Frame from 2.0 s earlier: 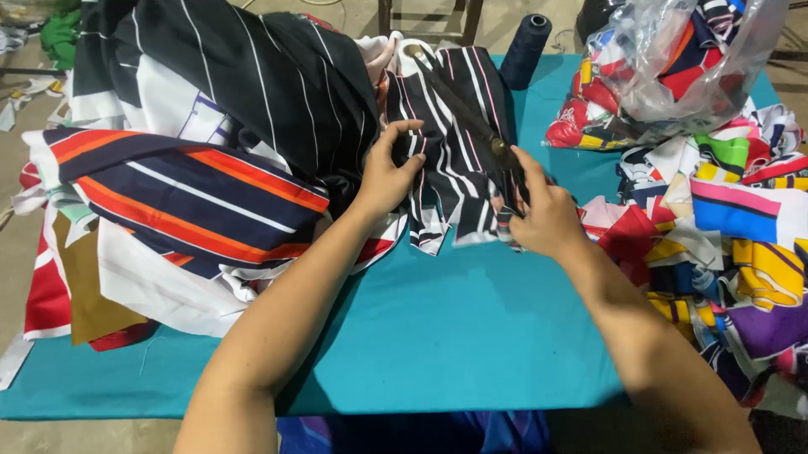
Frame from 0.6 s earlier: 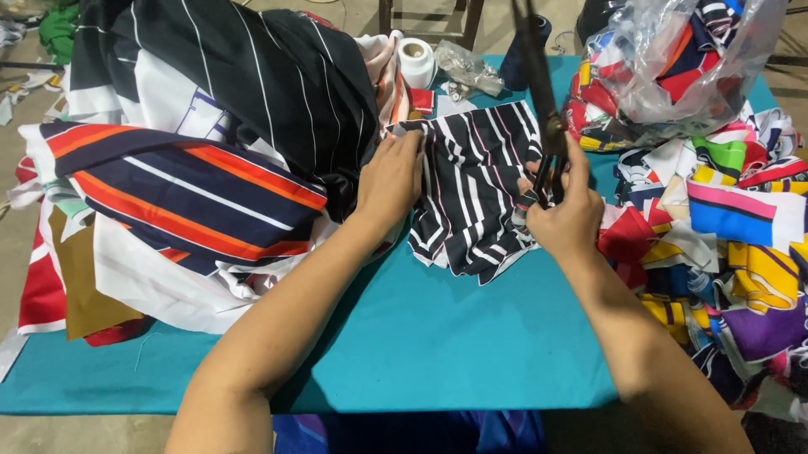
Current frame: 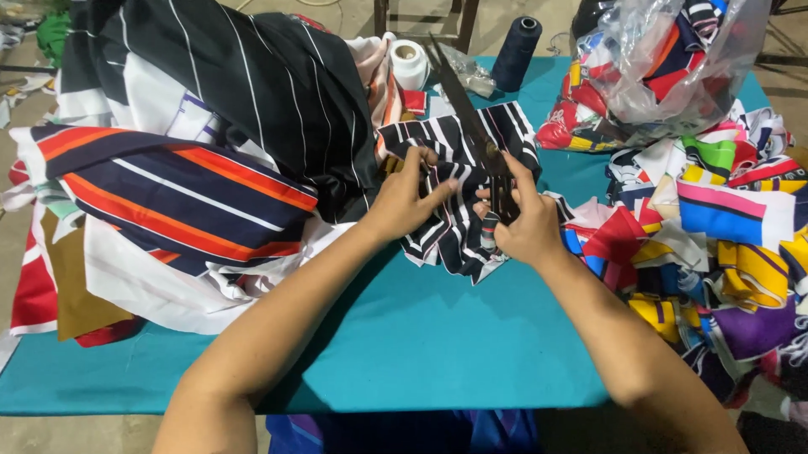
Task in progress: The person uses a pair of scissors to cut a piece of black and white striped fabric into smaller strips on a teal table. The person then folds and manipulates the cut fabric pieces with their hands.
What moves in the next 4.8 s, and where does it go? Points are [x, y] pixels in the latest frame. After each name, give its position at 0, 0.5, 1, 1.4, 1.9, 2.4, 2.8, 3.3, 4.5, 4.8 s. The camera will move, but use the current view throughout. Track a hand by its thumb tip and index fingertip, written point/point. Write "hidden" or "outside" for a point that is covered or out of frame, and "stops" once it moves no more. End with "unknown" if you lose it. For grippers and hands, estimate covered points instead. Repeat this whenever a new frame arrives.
large black tailor scissors: [484, 144] [505, 135] [498, 140] [497, 139] [498, 137] [499, 137] [499, 134] [501, 138] [478, 223] [488, 250]
black and white striped fabric piece: [457, 187] [463, 187] [448, 199] [452, 194] [448, 204] [451, 202] [455, 198] [449, 197] [463, 201] [464, 204]
left hand: [458, 184]/[434, 162] [434, 236]/[437, 178] [421, 239]/[422, 228] [423, 278]/[426, 255] [424, 216]/[392, 201] [429, 215]/[397, 198] [449, 212]/[412, 149] [428, 220]/[455, 217] [418, 205]/[437, 197] [414, 197]/[433, 186]
right hand: [479, 204]/[500, 154] [488, 197]/[518, 150] [482, 201]/[510, 152] [482, 200]/[508, 150] [482, 200]/[510, 151] [482, 203]/[512, 151] [486, 201]/[513, 151] [485, 200]/[515, 150] [494, 234]/[436, 289] [506, 346]/[480, 257]

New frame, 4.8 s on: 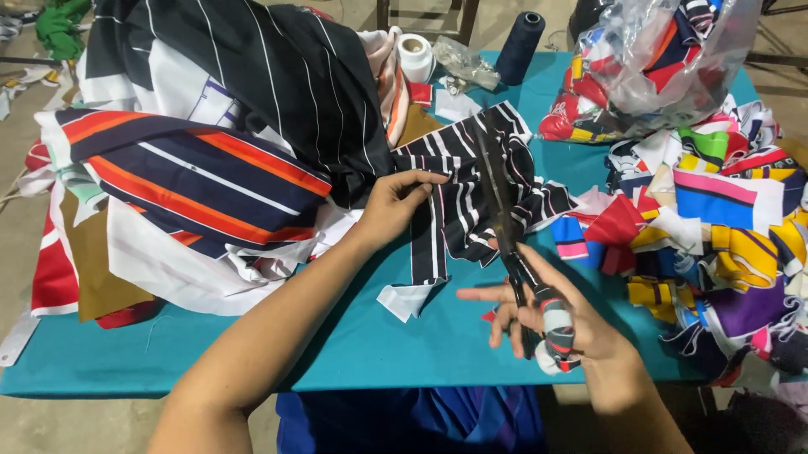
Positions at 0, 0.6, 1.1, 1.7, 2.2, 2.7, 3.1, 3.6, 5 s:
large black tailor scissors: [504, 231] [505, 274] [485, 287] [466, 266] [458, 262] stops
left hand: [429, 183]/[447, 172] [432, 193]/[449, 180] [429, 196]/[432, 156] [437, 214]/[431, 147] [437, 219]/[426, 141] [437, 219]/[425, 142] [436, 206]/[427, 142] [431, 200]/[429, 143] [432, 197]/[426, 138]
right hand: [522, 319]/[495, 239] [574, 328]/[515, 379] [550, 341]/[518, 387] [487, 317]/[455, 270] [450, 312]/[445, 266] [449, 311]/[443, 266] [450, 311]/[443, 270] [456, 322]/[448, 277] [444, 318]/[440, 275]

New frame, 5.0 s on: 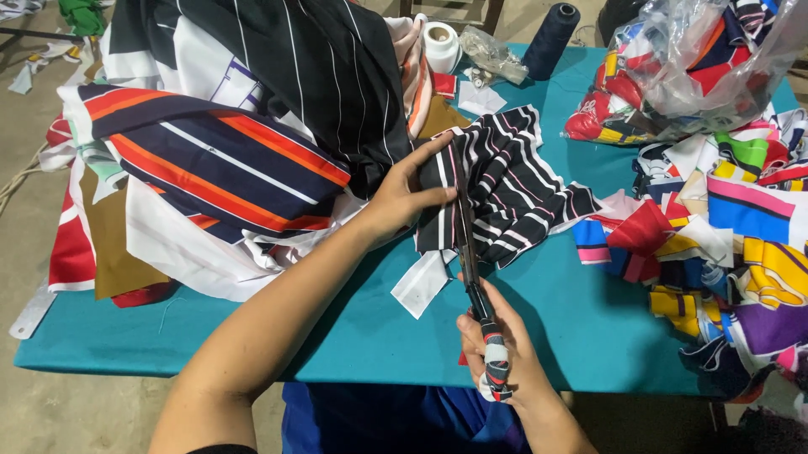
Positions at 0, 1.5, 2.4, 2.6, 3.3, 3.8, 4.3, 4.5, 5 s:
large black tailor scissors: [470, 262] [474, 263] [472, 265] [473, 265] [475, 264] [486, 277] [571, 209] [570, 176] [491, 80]
left hand: [453, 194]/[450, 132] [455, 219]/[456, 136] [451, 208]/[455, 136] [453, 212]/[457, 135] [455, 224]/[455, 134] [424, 148]/[442, 133] [443, 165]/[452, 144] [446, 174]/[455, 149] [486, 223]/[472, 201]
right hand: [460, 319]/[457, 274] [466, 316]/[460, 276] [467, 322]/[458, 281] [468, 319]/[459, 279] [466, 311]/[459, 272] [479, 345]/[487, 285] [594, 316]/[590, 214] [571, 236]/[592, 188] [469, 96]/[496, 62]

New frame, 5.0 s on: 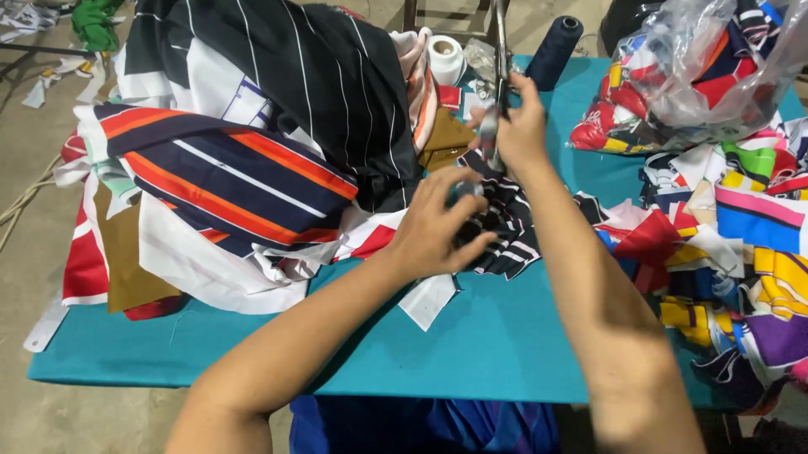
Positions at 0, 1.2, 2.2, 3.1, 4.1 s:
large black tailor scissors: [497, 91] [484, 93] [480, 97] [477, 92] [472, 91]
left hand: [496, 233]/[482, 211] [522, 318]/[562, 291] [627, 330]/[616, 315] [527, 367]/[586, 331] [529, 344]/[576, 327]
right hand: [476, 107]/[502, 73] [472, 104]/[461, 111] [457, 107]/[464, 121] [456, 107]/[462, 121] [448, 105]/[457, 116]

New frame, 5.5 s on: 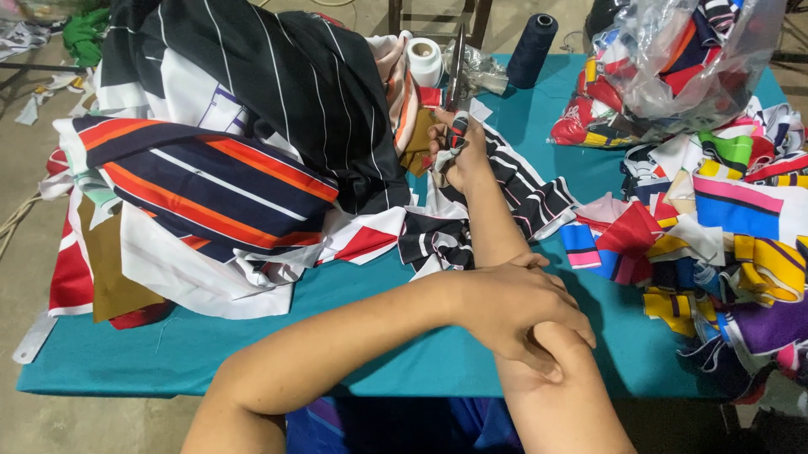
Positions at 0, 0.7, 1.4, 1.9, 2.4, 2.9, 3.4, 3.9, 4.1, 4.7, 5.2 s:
left hand: [554, 377]/[570, 348] [563, 397]/[585, 339] [569, 399]/[569, 359] [553, 393]/[586, 367] [570, 366]/[587, 361] [559, 411]/[586, 364] [539, 371]/[586, 364] outside/[592, 388] outside/[675, 453] outside/[556, 402] [501, 299]/[512, 263]

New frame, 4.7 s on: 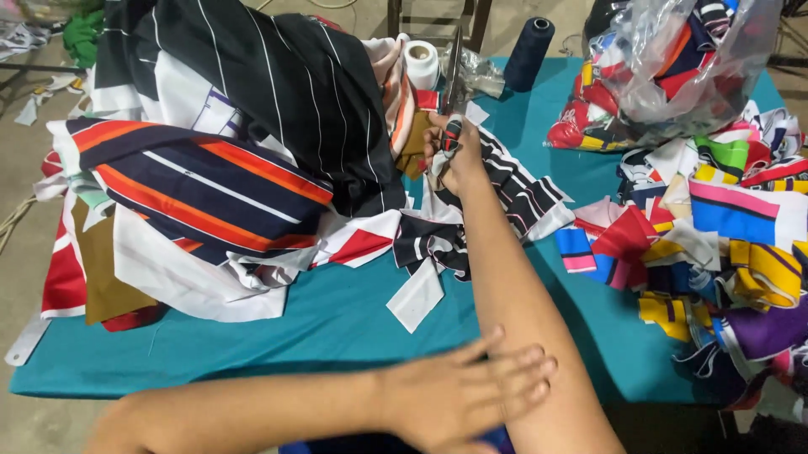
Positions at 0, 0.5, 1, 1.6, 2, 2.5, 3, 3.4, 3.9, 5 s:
large black tailor scissors: [452, 95] [453, 95] [453, 87] [522, 107] [473, 138] [481, 95] [450, 116] [461, 122] [461, 145] [505, 258]
black and white striped fabric piece: [502, 198] [502, 198] [477, 214] [473, 206] [465, 211] [469, 217] [482, 207] [480, 201] [479, 200] [483, 194]
left hand: outside/[543, 390] [492, 291]/[503, 257] [451, 241]/[445, 220] [405, 166]/[412, 146] [415, 178]/[415, 143] [413, 176]/[429, 150] [424, 196]/[435, 196] [413, 190]/[433, 187] [420, 188]/[435, 174] [412, 186]/[409, 146]
right hand: [430, 114]/[434, 126] [430, 112]/[437, 121] [427, 102]/[443, 85] [488, 187]/[521, 122] [469, 202]/[489, 157] [452, 165]/[490, 116] [425, 173]/[461, 127] [464, 168]/[459, 122] [474, 185]/[452, 153] [560, 299]/[567, 337]

